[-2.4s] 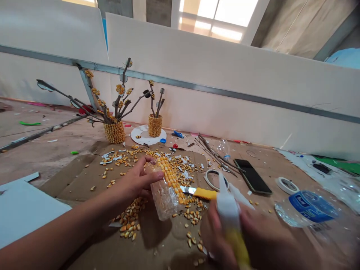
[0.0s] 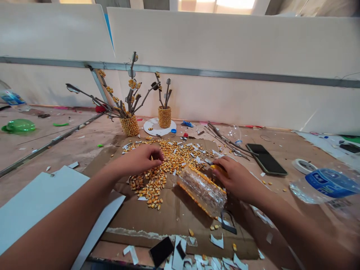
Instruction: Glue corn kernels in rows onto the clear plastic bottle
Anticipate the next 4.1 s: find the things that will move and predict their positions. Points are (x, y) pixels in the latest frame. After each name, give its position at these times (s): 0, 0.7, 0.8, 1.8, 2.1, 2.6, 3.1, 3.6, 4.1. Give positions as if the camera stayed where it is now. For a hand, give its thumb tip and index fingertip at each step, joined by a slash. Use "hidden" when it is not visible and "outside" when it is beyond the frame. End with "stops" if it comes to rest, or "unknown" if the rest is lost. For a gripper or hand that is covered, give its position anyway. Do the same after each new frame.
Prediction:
yellow utility knife: (215, 167) (217, 162) (217, 162) (219, 162) (218, 162) (218, 162) (217, 163) (221, 162) (210, 185)
left hand: (164, 164)/(162, 166) (158, 171)/(161, 174) (158, 172)/(160, 179) (164, 168)/(165, 171) (165, 164)/(168, 165) (168, 166)/(171, 168) (169, 166)/(169, 170) (184, 163)/(180, 163) (196, 177)/(187, 177)
right hand: (214, 170)/(210, 168) (218, 164)/(214, 164) (217, 164)/(213, 164) (219, 163)/(215, 164) (219, 164)/(215, 164) (218, 165)/(213, 164) (217, 165)/(213, 165) (221, 167)/(215, 161) (210, 189)/(202, 179)

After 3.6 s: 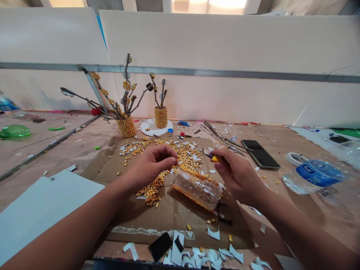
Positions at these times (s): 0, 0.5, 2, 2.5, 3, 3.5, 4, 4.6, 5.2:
yellow utility knife: (215, 158) (204, 180) (204, 189) (219, 186) (228, 189) (223, 190) (224, 197) (224, 173) (225, 174)
yellow corn kernel: (178, 160) hidden (183, 182) (190, 185) (193, 186) (197, 180) (199, 187) hidden hidden
left hand: (179, 161)/(176, 161) (190, 173)/(183, 174) (196, 185)/(184, 186) (200, 187)/(189, 187) (206, 190)/(193, 189) (208, 181)/(197, 181) (205, 187)/(191, 185) (191, 177)/(181, 177) (193, 179)/(182, 178)
right hand: (215, 163)/(210, 158) (205, 184)/(196, 175) (206, 188)/(198, 181) (207, 186)/(203, 181) (215, 177)/(214, 181) (205, 187)/(200, 184) (208, 189)/(202, 189) (214, 181)/(226, 187) (214, 182)/(231, 188)

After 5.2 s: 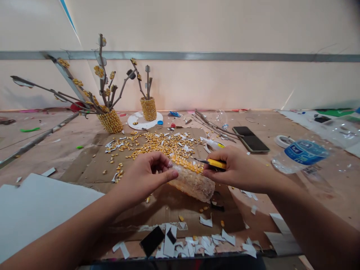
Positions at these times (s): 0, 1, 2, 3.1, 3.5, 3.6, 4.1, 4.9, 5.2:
clear plastic bottle with rows of corn kernels: (191, 179) (192, 180) (179, 185) (179, 182) (182, 187) (182, 188) (170, 196) (181, 196) (187, 180)
yellow utility knife: (214, 164) (215, 167) (214, 147) (205, 155) (199, 156) (198, 157) (199, 154) (203, 151) (199, 156)
left hand: (181, 172)/(170, 172) (180, 172)/(170, 173) (173, 166)/(165, 165) (172, 166)/(173, 154) (175, 165)/(175, 157) (175, 167)/(174, 161) (163, 178)/(160, 171) (166, 173)/(160, 170) (171, 169)/(166, 164)
right hand: (204, 173)/(220, 177) (207, 175)/(221, 179) (207, 155)/(209, 160) (198, 163)/(202, 166) (189, 170)/(192, 169) (189, 172)/(192, 170) (189, 171)/(189, 167) (193, 162)/(195, 162) (193, 165)/(194, 165)

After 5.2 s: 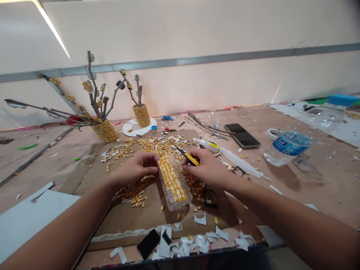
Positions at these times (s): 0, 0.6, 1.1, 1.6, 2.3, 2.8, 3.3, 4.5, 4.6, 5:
clear plastic bottle with rows of corn kernels: (173, 182) (162, 189) stops
yellow utility knife: (190, 157) (191, 159) (192, 156) (193, 153) (198, 160) (184, 211) (184, 180) (202, 147) (199, 152) (194, 162)
yellow corn kernel: hidden hidden hidden hidden (150, 172) (170, 186) (161, 177) (157, 174) (161, 173) (161, 188)
left hand: (163, 173)/(159, 168) (154, 164)/(153, 161) (126, 186)/(128, 185) (131, 188)/(133, 188) (151, 174)/(148, 176) (175, 191)/(171, 191) (164, 175)/(163, 180) (161, 176)/(159, 179) (163, 173)/(160, 175) (157, 190)/(159, 196)
right hand: (185, 167)/(186, 167) (183, 174)/(185, 172) (181, 169)/(187, 167) (181, 164)/(189, 163) (183, 165)/(191, 168) (180, 195)/(167, 193) (172, 194)/(187, 183) (188, 146)/(204, 159) (185, 152)/(197, 159) (181, 164)/(189, 169)

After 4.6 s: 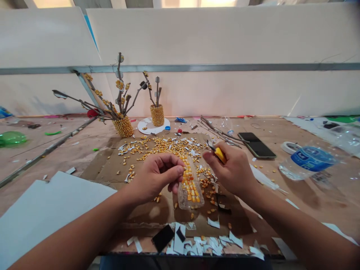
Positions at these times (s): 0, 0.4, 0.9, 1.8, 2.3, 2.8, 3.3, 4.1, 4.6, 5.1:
yellow utility knife: (218, 154) (213, 162) (206, 167) (205, 169) (206, 168) (208, 164) (210, 160) (210, 161) (212, 159) (212, 157)
yellow corn kernel: (184, 168) (180, 183) hidden hidden hidden hidden hidden hidden hidden hidden
left hand: (188, 168)/(182, 170) (176, 185)/(178, 191) (180, 189)/(176, 197) (182, 189)/(186, 195) (182, 187)/(184, 194) (166, 157)/(167, 161) (155, 156)/(159, 155) (160, 155)/(162, 157) (157, 157)/(158, 159) (158, 159)/(163, 162)
right hand: (205, 151)/(215, 160) (200, 163)/(206, 169) (194, 171)/(200, 176) (195, 174)/(201, 179) (196, 173)/(201, 178) (198, 167)/(202, 174) (200, 163)/(202, 168) (200, 163)/(202, 169) (200, 162)/(205, 169) (201, 161)/(206, 168)

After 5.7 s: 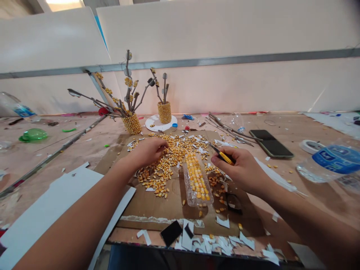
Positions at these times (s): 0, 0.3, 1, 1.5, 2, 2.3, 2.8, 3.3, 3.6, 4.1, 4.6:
yellow utility knife: (223, 156) (223, 156) (227, 162) (217, 195) (216, 174) (216, 173) (216, 173) (235, 143) (222, 175) (234, 173) (232, 154)
yellow corn kernel: hidden hidden (182, 149) (205, 173) (197, 166) (196, 165) (197, 165) (196, 171) (202, 171) hidden hidden
left hand: (162, 150)/(168, 152) (166, 152)/(169, 155) (179, 146)/(179, 154) (209, 175)/(205, 177) (202, 164)/(196, 171) (202, 165)/(195, 173) (205, 167)/(195, 173) (200, 171)/(191, 177) (203, 171)/(200, 174) (186, 166)/(192, 154) (182, 173)/(177, 164)
right hand: (210, 158)/(216, 166) (210, 159)/(214, 166) (214, 164)/(215, 165) (216, 179)/(205, 175) (206, 181)/(214, 177) (205, 179)/(213, 175) (204, 178)/(215, 178) (222, 142)/(231, 156) (207, 173)/(207, 171) (214, 172)/(214, 173) (215, 163)/(215, 165)

